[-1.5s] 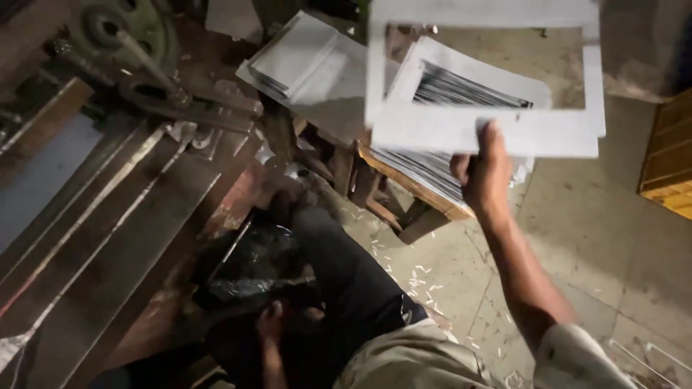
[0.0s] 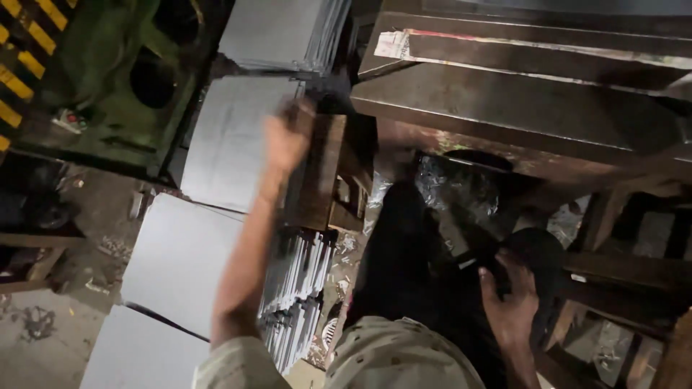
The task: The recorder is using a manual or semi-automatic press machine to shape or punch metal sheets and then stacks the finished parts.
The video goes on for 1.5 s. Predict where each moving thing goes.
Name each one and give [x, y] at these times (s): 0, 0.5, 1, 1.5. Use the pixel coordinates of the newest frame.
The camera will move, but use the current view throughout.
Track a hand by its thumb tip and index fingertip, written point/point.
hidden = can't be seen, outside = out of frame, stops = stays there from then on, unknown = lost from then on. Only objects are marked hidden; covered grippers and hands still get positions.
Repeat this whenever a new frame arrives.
blank grey metal sheet: [240, 140] [252, 142] [198, 101] [414, 210]
left hand: [309, 109]/[308, 105] [317, 143]/[281, 113] [117, 84]/[99, 77] [375, 232]/[376, 220]
right hand: [484, 269]/[502, 254] [488, 272]/[503, 259] [505, 243]/[509, 232] [600, 4]/[547, 36]

